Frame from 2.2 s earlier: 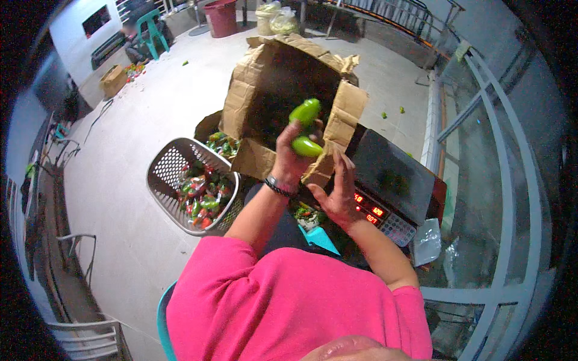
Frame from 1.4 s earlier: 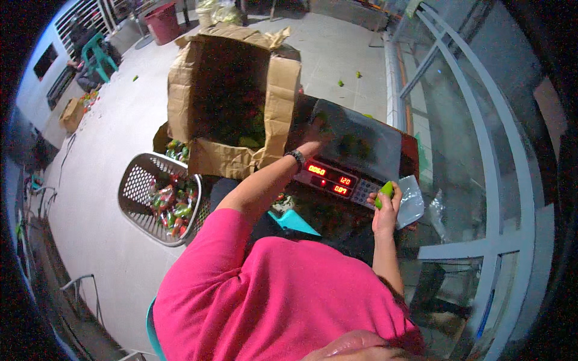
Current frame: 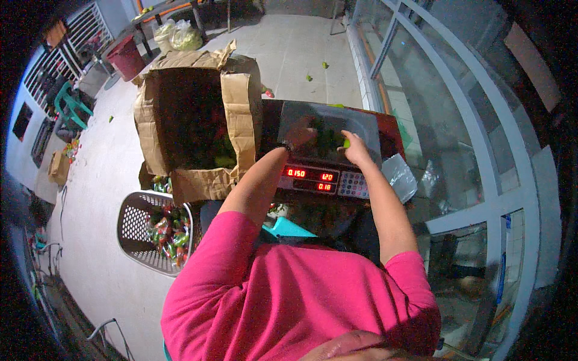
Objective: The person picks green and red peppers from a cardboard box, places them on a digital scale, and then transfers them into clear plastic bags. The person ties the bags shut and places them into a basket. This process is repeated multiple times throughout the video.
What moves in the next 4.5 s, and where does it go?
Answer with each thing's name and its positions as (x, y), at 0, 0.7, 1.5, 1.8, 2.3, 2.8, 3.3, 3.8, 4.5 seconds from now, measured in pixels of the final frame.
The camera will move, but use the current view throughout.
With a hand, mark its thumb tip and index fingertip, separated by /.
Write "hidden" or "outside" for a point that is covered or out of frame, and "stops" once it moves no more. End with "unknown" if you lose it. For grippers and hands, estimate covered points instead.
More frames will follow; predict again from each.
green pepper: (346, 143) (362, 159) hidden hidden hidden hidden hidden hidden hidden
red pepper: hidden hidden hidden hidden hidden (218, 170) (295, 194) (318, 124) (318, 128)
left hand: (315, 129)/(315, 117) (310, 121)/(308, 114) (172, 209)/(177, 213) (187, 207)/(186, 205) (232, 113)/(227, 112) (203, 172)/(211, 164) (296, 201)/(299, 175) (285, 197)/(292, 184) (224, 168)/(231, 169)
right hand: (338, 148)/(343, 129) (353, 148)/(359, 138) (311, 210)/(305, 195) (332, 207)/(331, 193) (372, 219)/(374, 209) (296, 203)/(290, 182) (303, 200)/(297, 186) (330, 124)/(320, 115) (407, 190)/(412, 179)

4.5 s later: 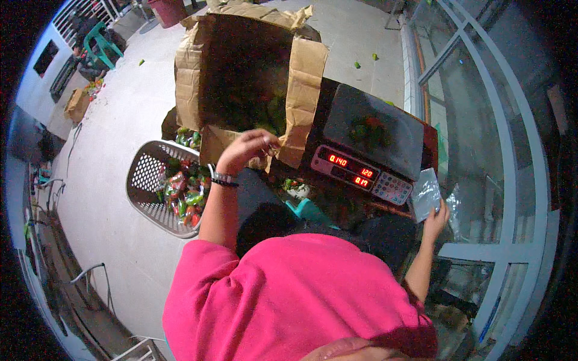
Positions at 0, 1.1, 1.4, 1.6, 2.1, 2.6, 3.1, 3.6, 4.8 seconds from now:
red pepper: hidden (268, 112) (326, 156) (359, 183) (391, 117) (383, 119) (387, 123) stops
left hand: (269, 137)/(275, 139) (261, 106)/(269, 106) (340, 173)/(341, 174) (347, 186)/(352, 174) (309, 182)/(309, 171) (306, 183)/(306, 176) (311, 188)/(312, 180) (307, 184)/(305, 177) (296, 188)/(297, 179)
right hand: (434, 208)/(441, 199) (372, 198)/(380, 183) (338, 201)/(341, 178) (362, 184)/(359, 177) (388, 124)/(391, 109) (396, 121)/(386, 104) (419, 203)/(429, 193) (408, 213)/(419, 204) (413, 197)/(421, 195)

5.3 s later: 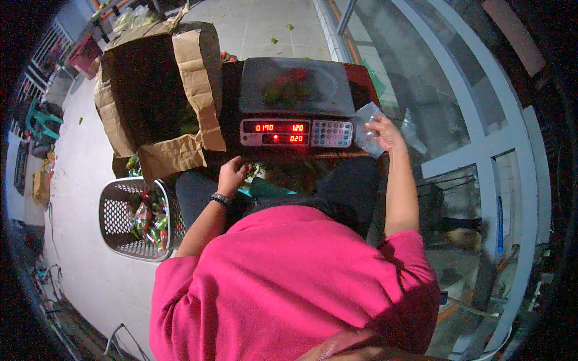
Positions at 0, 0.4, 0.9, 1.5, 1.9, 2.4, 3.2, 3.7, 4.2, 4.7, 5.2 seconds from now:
clear plastic bag: (368, 129) (354, 144) (352, 165) (281, 146) (230, 117) (229, 131) (236, 174) (269, 152) (265, 165) stops
left hand: (246, 165)/(245, 159) (347, 150)/(346, 151) (327, 156)/(326, 160) (211, 138)/(242, 123) (155, 141)/(182, 111) (158, 140)/(177, 118) (263, 150)/(263, 145) (258, 158)/(251, 140) (248, 148)/(257, 152) (254, 148)/(263, 149) (253, 149)/(257, 150)
right hand: (366, 122)/(365, 117) (353, 129)/(352, 132) (382, 120)/(384, 117) (361, 118)/(376, 106) (313, 107)/(305, 89) (306, 95)/(296, 95) (264, 141)/(263, 144) (287, 122)/(286, 134) (282, 158)/(278, 144) (281, 171)/(273, 158) (281, 166)/(274, 150)

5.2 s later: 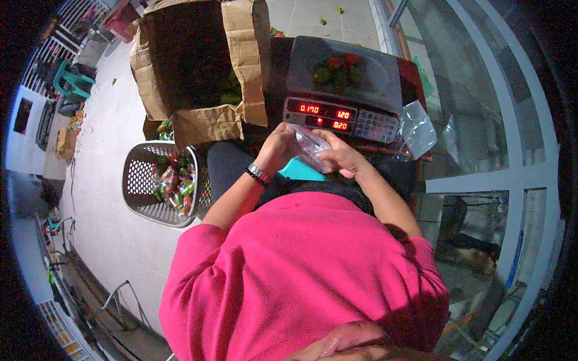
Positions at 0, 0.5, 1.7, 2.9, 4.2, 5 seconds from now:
red pepper: (350, 60) (350, 60) (350, 60) (350, 60) (350, 60) (331, 54)
clear plastic bag: (310, 149) (307, 146) (310, 116) (304, 118) (296, 124) (297, 97)
left hand: (296, 128)/(299, 131) (294, 137)/(298, 131) (297, 119)/(295, 96) (299, 125)/(299, 94) (295, 116)/(300, 89) (282, 92)/(287, 66)
right hand: (322, 152)/(316, 134) (331, 154)/(319, 143) (355, 85)/(348, 73) (337, 95)/(325, 86) (305, 113)/(304, 100) (330, 67)/(335, 48)

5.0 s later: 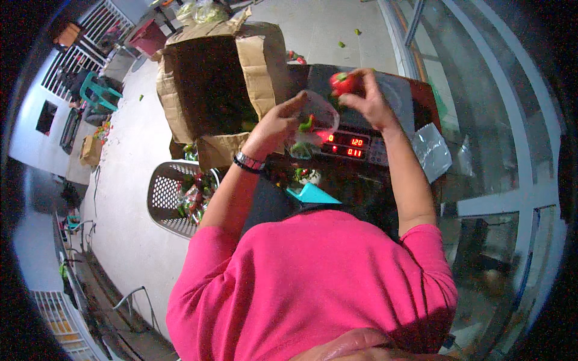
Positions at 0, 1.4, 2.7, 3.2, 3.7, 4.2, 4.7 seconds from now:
red pepper: (343, 84) (300, 117) hidden hidden hidden hidden hidden
clear plastic bag: (312, 126) (314, 108) (318, 98) (319, 109) (332, 96) (324, 96) (332, 92)
green pepper: hidden hidden (346, 78) (304, 110) hidden hidden hidden
left hand: (297, 122)/(302, 96) (315, 92)/(331, 70) (320, 81)/(335, 60) (336, 84)/(351, 64) (339, 72)/(364, 63) (325, 68)/(345, 57) (325, 56)/(341, 52)
right hand: (342, 97)/(347, 77) (336, 104)/(329, 87) (347, 82)/(349, 67) (319, 103)/(316, 91) (332, 86)/(332, 79) (323, 86)/(325, 89) (352, 75)/(353, 70)

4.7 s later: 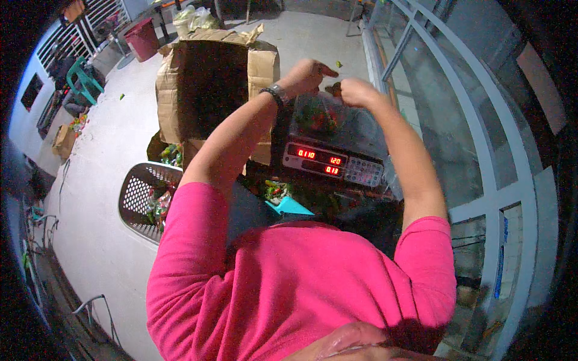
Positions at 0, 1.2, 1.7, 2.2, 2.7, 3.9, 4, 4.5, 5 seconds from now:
clear plastic bag: (321, 113) (316, 214) (279, 215) (298, 195) (323, 186) (319, 196) (319, 199) (292, 196) (304, 182)
left hand: (321, 80)/(334, 78) (292, 230)/(289, 220) (290, 191)/(281, 184) (285, 179)/(294, 152) (333, 148)/(340, 127) (303, 241)/(323, 217) (305, 241)/(322, 218) (317, 237)/(324, 223) (321, 194)/(324, 192)
right hand: (340, 100)/(341, 96) (383, 221)/(376, 208) (323, 194)/(321, 188) (324, 172)/(323, 168) (337, 169)/(332, 155) (297, 210)/(294, 200) (293, 215)/(291, 202) (283, 201)/(273, 192) (336, 116)/(336, 102)

